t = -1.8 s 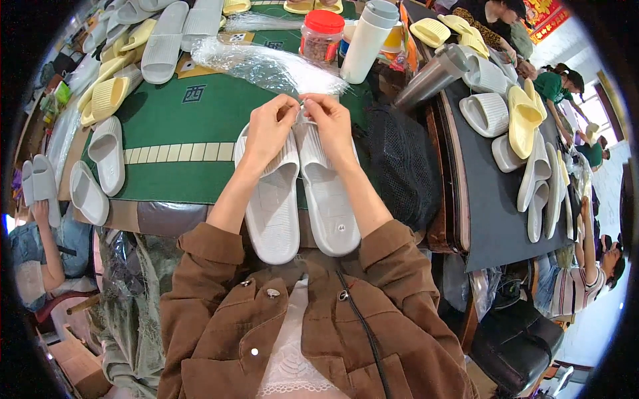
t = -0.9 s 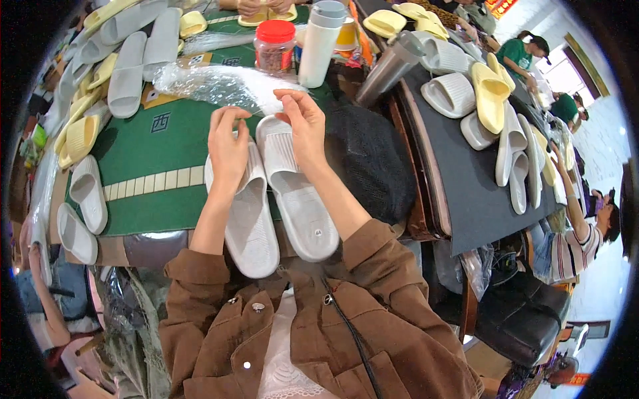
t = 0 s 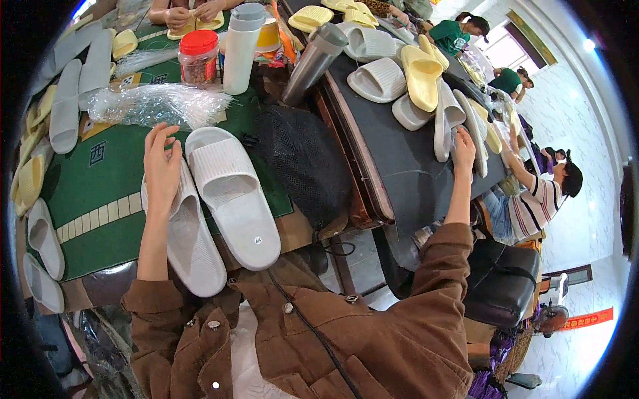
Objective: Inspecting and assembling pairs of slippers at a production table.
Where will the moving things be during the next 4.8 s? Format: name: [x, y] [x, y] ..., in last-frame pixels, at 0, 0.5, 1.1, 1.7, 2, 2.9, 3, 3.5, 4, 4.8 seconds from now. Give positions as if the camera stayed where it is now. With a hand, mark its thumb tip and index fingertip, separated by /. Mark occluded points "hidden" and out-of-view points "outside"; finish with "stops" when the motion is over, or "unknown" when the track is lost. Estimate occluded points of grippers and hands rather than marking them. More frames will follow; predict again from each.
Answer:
light grey slipper: [189, 231] [189, 231] [189, 231] [160, 224] [79, 239] [31, 265] stops
light grey slipper: [232, 198] [232, 198] [232, 198] [214, 205] [121, 223] [50, 231] [51, 241] stops
light grey slipper: [447, 118] [447, 122] [416, 172] [386, 160] [389, 158] [167, 185] [165, 192] [165, 196] [169, 222] [172, 226]
light grey slipper: hidden hidden hidden [426, 130] [426, 129] [224, 182] [229, 212] stops
left hand: [174, 143]/[175, 128] [176, 144]/[177, 129] [184, 184]/[188, 166] [210, 218]/[194, 205] [101, 231]/[100, 216] [53, 239]/[40, 217] [70, 223]/[59, 201] [200, 171]/[197, 141] [206, 210]/[204, 180] [196, 184]/[191, 154]
right hand: [459, 132]/[458, 126] [452, 127]/[454, 128] [439, 180]/[438, 174] [419, 156]/[421, 146] [419, 155]/[419, 144] [199, 190]/[192, 153] [200, 195]/[189, 165] [365, 6]/outside [226, 113]/[222, 109] [215, 117]/[209, 116]

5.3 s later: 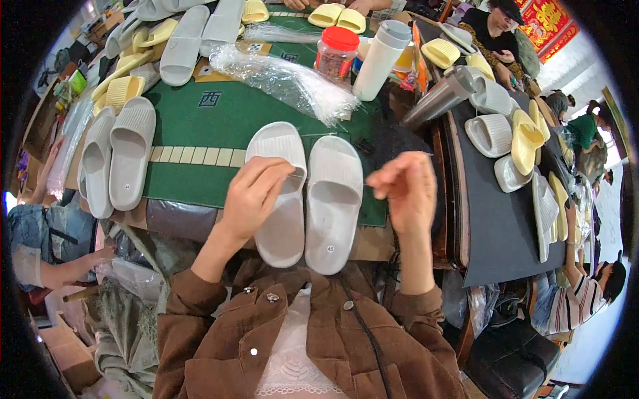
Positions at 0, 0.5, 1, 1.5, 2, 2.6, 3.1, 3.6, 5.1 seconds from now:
thin clear plastic tie: [334, 181] [345, 284] hidden hidden hidden [319, 127] [289, 122] [288, 121] [310, 117]
left hand: [282, 178]/[288, 168] [285, 249]/[291, 242] [295, 217]/[284, 179] [320, 222]/[296, 168] [315, 193]/[295, 177] [316, 190]/[297, 172] [317, 191]/[298, 171] [317, 190]/[297, 170] [302, 120]/[305, 116]
right hand: [418, 158]/[397, 164] [358, 212]/[355, 201] [325, 203]/[324, 188] [318, 186]/[320, 179] [329, 192]/[327, 185] [325, 126]/[329, 123] [295, 128]/[295, 122] [295, 125]/[297, 124] [320, 121]/[317, 115]

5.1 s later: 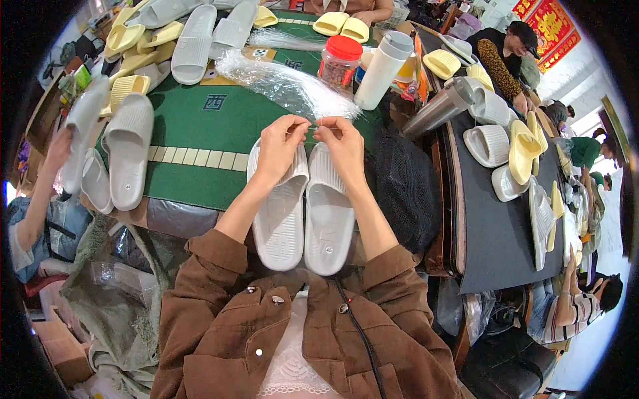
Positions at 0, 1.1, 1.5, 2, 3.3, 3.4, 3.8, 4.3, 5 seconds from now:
light grey slipper: [278, 204] [278, 204] [278, 204] [278, 204] [278, 204] [278, 204] [278, 204] [278, 204] [280, 192]
yellow slipper: [523, 151] [523, 151] [523, 151] [523, 151] [529, 152] [550, 154] [544, 191] [496, 229] [488, 238]
yellow slipper: [537, 133] [537, 133] [537, 133] [537, 133] [537, 133] [536, 139] [526, 169] [508, 188] [499, 195]
left hand: [304, 127]/[308, 124] [303, 126]/[301, 124] [306, 132]/[307, 129] [304, 131]/[305, 126] [302, 132]/[303, 129] [302, 132]/[303, 129] [300, 131]/[299, 128] [302, 131]/[303, 128] [314, 227]/[320, 202]
right hand: [322, 128]/[319, 123] [316, 131]/[315, 125] [315, 129]/[313, 123] [332, 119]/[325, 112] [532, 172]/[527, 176] [548, 184]/[545, 185] [557, 249]/[552, 243] [535, 244]/[536, 241] [505, 225]/[510, 215]

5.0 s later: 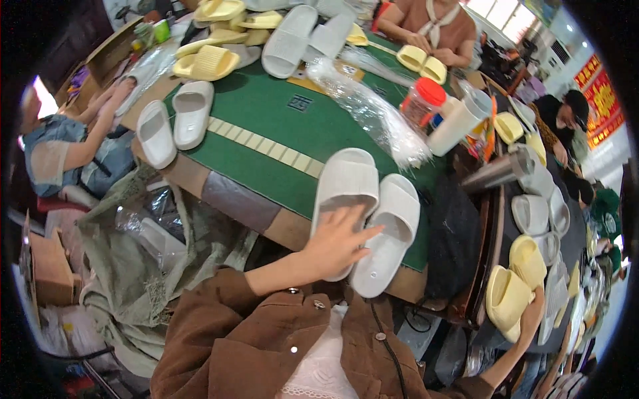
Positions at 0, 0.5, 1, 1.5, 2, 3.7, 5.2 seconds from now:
light grey slipper: [342, 207] [281, 163] [154, 114] [161, 115] stops
light grey slipper: [386, 234] [331, 187] [194, 112] [199, 117] stops
yellow slipper: [507, 301] [507, 296] [501, 298] [419, 247] [337, 198] [345, 204] [349, 204]
yellow slipper: [528, 263] [528, 264] [525, 265] [455, 195] [386, 200] [397, 212] [397, 212]
thin clear plastic tie: hidden hidden hidden hidden hidden [424, 164] [415, 192]
left hand: [365, 249]/[379, 228] [313, 184]/[313, 168] [186, 105]/[178, 93] [227, 134]/[220, 109] [304, 168]/[304, 143] [340, 204]/[351, 175] [381, 226]/[411, 219]
right hand: [525, 292]/[532, 284] [522, 290]/[531, 275] [516, 294]/[524, 278] [447, 232]/[452, 212] [378, 197]/[376, 188] [436, 166]/[428, 162] [434, 194]/[427, 180]

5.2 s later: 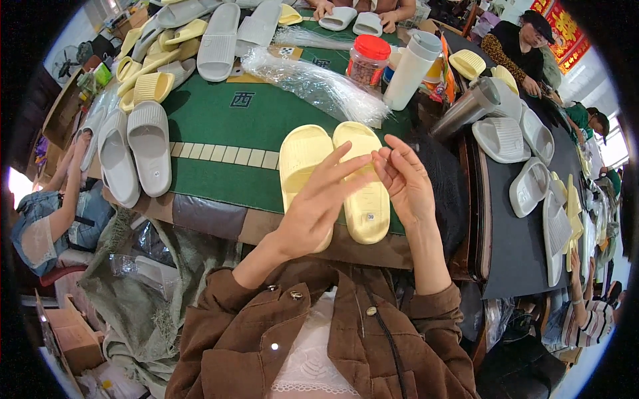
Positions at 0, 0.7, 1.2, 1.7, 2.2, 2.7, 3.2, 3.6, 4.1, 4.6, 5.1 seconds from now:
yellow slipper: [307, 185] [307, 185] [307, 185] [307, 185] [307, 185] [310, 188] [308, 188] [309, 187] [313, 196] [316, 201] [315, 202]
yellow slipper: [361, 183] [361, 183] [361, 183] [361, 183] [361, 183] [363, 182] [361, 181] [362, 181] [359, 196] [362, 208] [362, 208]
thin clear plastic tie: [377, 155] [350, 171] [393, 179] [328, 256] [330, 237] [323, 120] [324, 122] [326, 119] [335, 129] [343, 137] [341, 136]
left hand: [344, 202]/[373, 187] [304, 171]/[321, 152] [298, 186]/[309, 182] [306, 211]/[314, 208] [313, 207]/[315, 194] [356, 200]/[330, 162] [356, 202]/[329, 160] [351, 183]/[329, 176] [350, 192]/[331, 190] [350, 201]/[333, 202] [351, 200]/[332, 200]
right hand: [399, 151]/[387, 139] [408, 160]/[402, 154] [404, 183]/[403, 174] [375, 196]/[368, 192] [365, 182]/[365, 164] [349, 159]/[350, 156] [352, 165]/[351, 161] [352, 168]/[349, 168] [365, 194]/[363, 177] [401, 140]/[406, 128] [353, 133]/[349, 135]

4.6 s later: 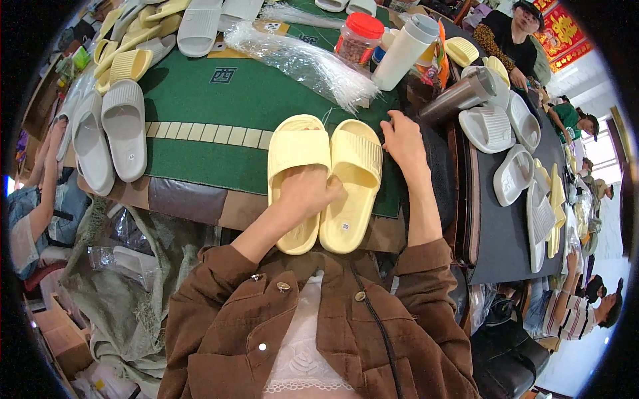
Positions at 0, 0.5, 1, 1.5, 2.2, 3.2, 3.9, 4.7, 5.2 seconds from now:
thin clear plastic tie: [327, 116] [326, 114] [320, 109] [327, 114] [329, 105] [332, 105] [327, 104] [353, 112] [445, 194]
left hand: [334, 181]/[315, 183] [335, 181]/[315, 180] [335, 178]/[316, 179] [331, 191]/[313, 167] [327, 111]/[327, 108] [328, 114]/[328, 112] [326, 115]/[327, 111] [317, 114]/[321, 112] [316, 115]/[318, 114]
right hand: [387, 121]/[393, 109] [339, 111]/[334, 114] [325, 102]/[323, 108] [333, 101]/[331, 104] [337, 106]/[328, 104] [339, 109]/[334, 105] [335, 109]/[331, 105] [397, 104]/[385, 102] [532, 182]/[530, 176]

